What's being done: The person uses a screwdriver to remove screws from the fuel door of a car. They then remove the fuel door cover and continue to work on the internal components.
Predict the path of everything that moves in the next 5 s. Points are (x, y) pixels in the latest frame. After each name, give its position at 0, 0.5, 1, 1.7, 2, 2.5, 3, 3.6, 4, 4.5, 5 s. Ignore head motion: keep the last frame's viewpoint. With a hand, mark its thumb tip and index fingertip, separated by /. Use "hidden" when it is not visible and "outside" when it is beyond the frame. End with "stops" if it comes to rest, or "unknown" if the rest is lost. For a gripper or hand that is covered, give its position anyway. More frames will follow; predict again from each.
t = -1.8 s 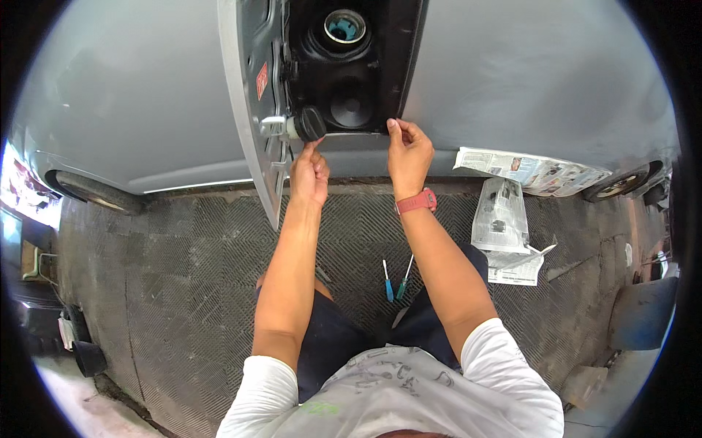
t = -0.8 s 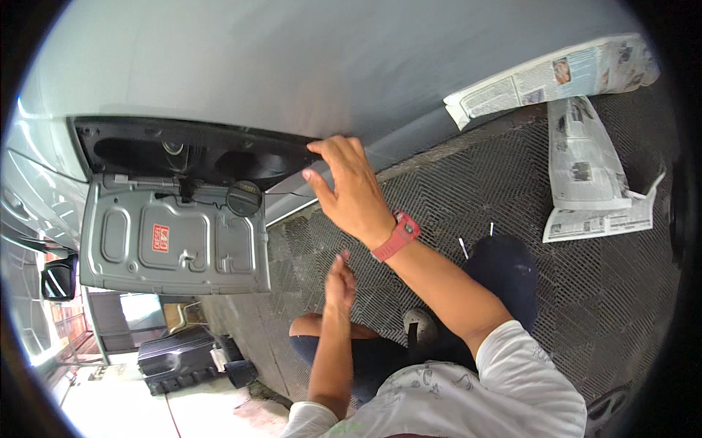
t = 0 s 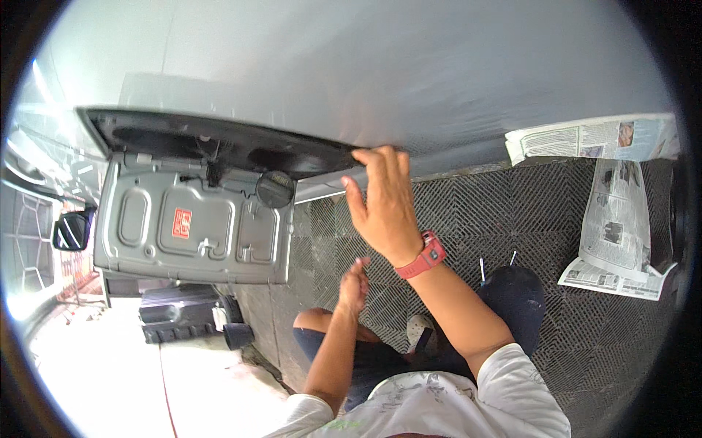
left hand: (357, 260)/(368, 260) (319, 183)/(329, 182) (322, 177)/(324, 171) (327, 171)/(331, 169) (330, 170)/(334, 163) (325, 172)/(329, 170) (325, 175)/(327, 171) (323, 173)/(329, 162) stops
right hand: (350, 180)/(358, 152) (371, 166)/(384, 137) (376, 160)/(393, 127) (166, 171)/(143, 168) (158, 144)/(140, 144) (155, 134)/(148, 138) (153, 131)/(147, 137) (93, 136)/(83, 144) (251, 159)/(237, 134) (252, 145)/(250, 127) (228, 130)/(238, 111)

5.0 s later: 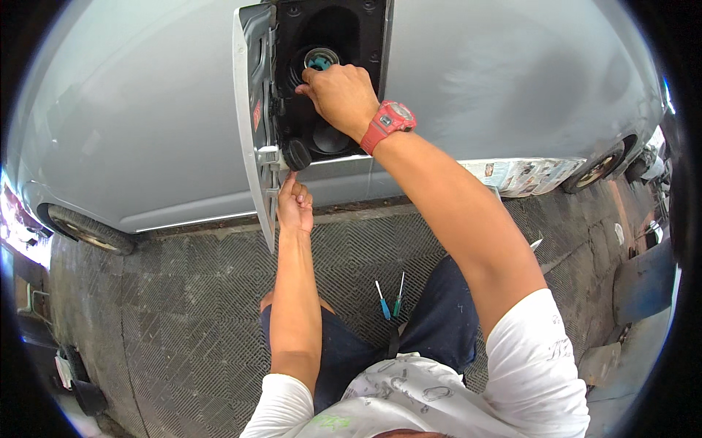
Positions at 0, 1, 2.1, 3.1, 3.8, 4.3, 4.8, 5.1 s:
green-handled screwdriver: (399, 297) (399, 297) (398, 219) outside outside outside hidden hidden
left hand: (291, 175)/(297, 169) (305, 186)/(317, 184) (328, 65)/(326, 60) (273, 24)/(339, 23) (268, 26)/(323, 22) (276, 10)/(336, 24) (382, 40)/(342, 49) (384, 35)/(340, 43)
right hand: (297, 90)/(311, 84) (388, 186)/(392, 182) (401, 232)/(404, 220) (418, 10)/outside outside outside outside outside

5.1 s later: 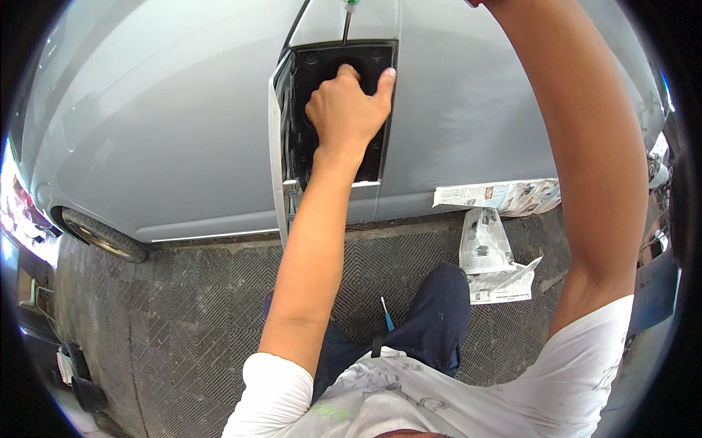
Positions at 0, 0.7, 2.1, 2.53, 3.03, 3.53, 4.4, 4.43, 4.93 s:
green-handled screwdriver: (349, 13) (350, 11) (388, 46) (348, 8) (365, 10) (363, 11) (357, 20) (358, 20) (368, 17)
left hand: (390, 77)/(352, 83) (332, 79)/(315, 66) (317, 85)/(298, 69) (317, 89)/(300, 71) (319, 88)/(295, 72) (308, 50)/(341, 84) (309, 60)/(327, 85) (314, 60)/(332, 87) (335, 78)/(353, 105)
right hand: outside outside (423, 65)/(417, 54) outside outside outside (367, 1)/outside (378, 4)/outside (386, 16)/(389, 14)

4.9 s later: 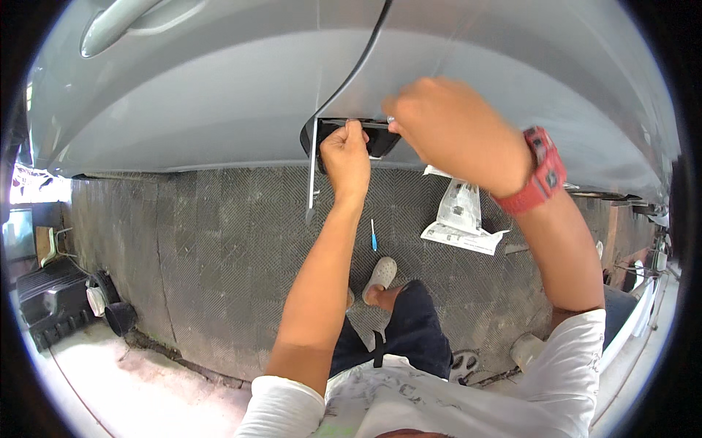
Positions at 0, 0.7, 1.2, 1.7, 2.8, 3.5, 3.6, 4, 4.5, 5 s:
green-handled screwdriver: (386, 120) (389, 123) (393, 135) (384, 146) stops
left hand: (352, 119)/(364, 146) (355, 124)/(370, 144) (350, 157)/(365, 184) (330, 284)/(332, 298) (333, 318)/(339, 319) (329, 324)/(333, 326) stops
right hand: (402, 126)/(407, 116) (402, 146)/(407, 133) (397, 166)/(392, 142) (394, 180)/(390, 148) (393, 177)/(392, 157) (403, 182)/(387, 146) (404, 181)/(388, 146) (402, 184)/(387, 146) (399, 189)/(387, 147) (398, 192)/(387, 147)

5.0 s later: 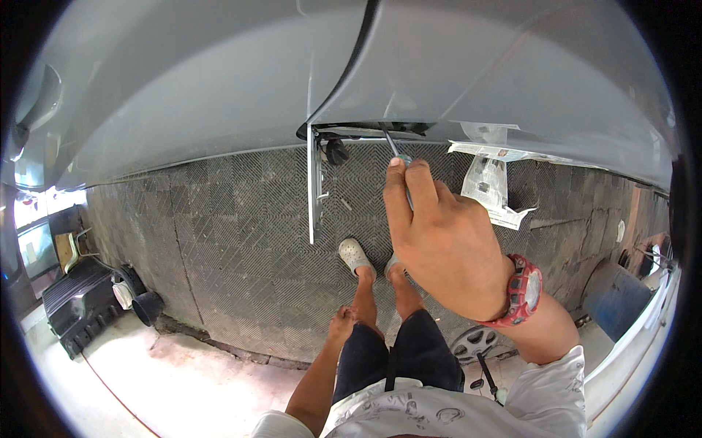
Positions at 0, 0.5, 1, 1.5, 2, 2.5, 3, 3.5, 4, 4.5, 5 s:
green-handled screwdriver: (401, 162) (401, 160) (410, 145) (474, 224) (389, 218) (384, 188) (384, 200) (385, 206) (388, 205) (392, 200) (389, 174)
left hand: (350, 311)/(353, 311) (351, 312)/(354, 313) (353, 314)/(356, 314) (353, 313)/(354, 314) (347, 254)/(338, 257) (338, 200)/(331, 204) (358, 180)/(362, 173) (358, 176)/(362, 173) (363, 173)/(365, 173) (382, 161)/(379, 156) (385, 129)/(382, 125)
right hand: (419, 216)/(405, 163) (420, 216)/(406, 163) (438, 192)/(419, 152) (490, 253)/(495, 225) (397, 226)/(392, 220) (389, 196)/(386, 189) (390, 212)/(388, 200) (389, 217)/(389, 204) (391, 216)/(391, 203) (391, 213)/(398, 200) (384, 187)/(392, 172)

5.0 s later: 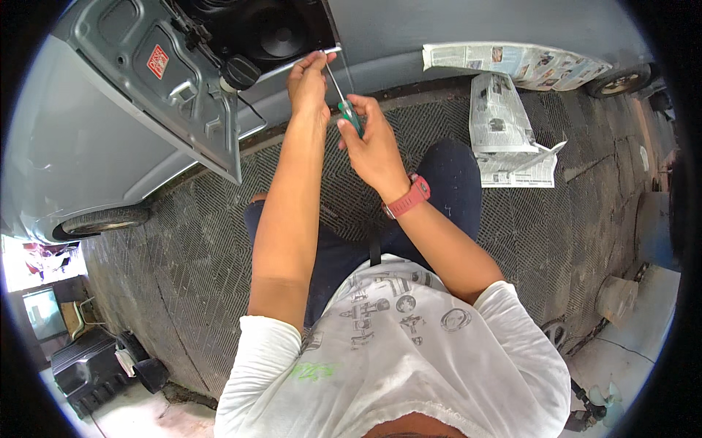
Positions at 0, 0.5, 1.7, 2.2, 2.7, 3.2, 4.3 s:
green-handled screwdriver: (343, 102) (336, 97) (337, 95) (341, 93) (338, 93) (335, 96) (384, 151)
right hand: (341, 122)/(349, 100) (331, 112)/(342, 94) (336, 102)/(339, 103) (343, 96)/(341, 101) (343, 101)/(339, 102) (341, 105)/(340, 106) (382, 153)/(381, 155)

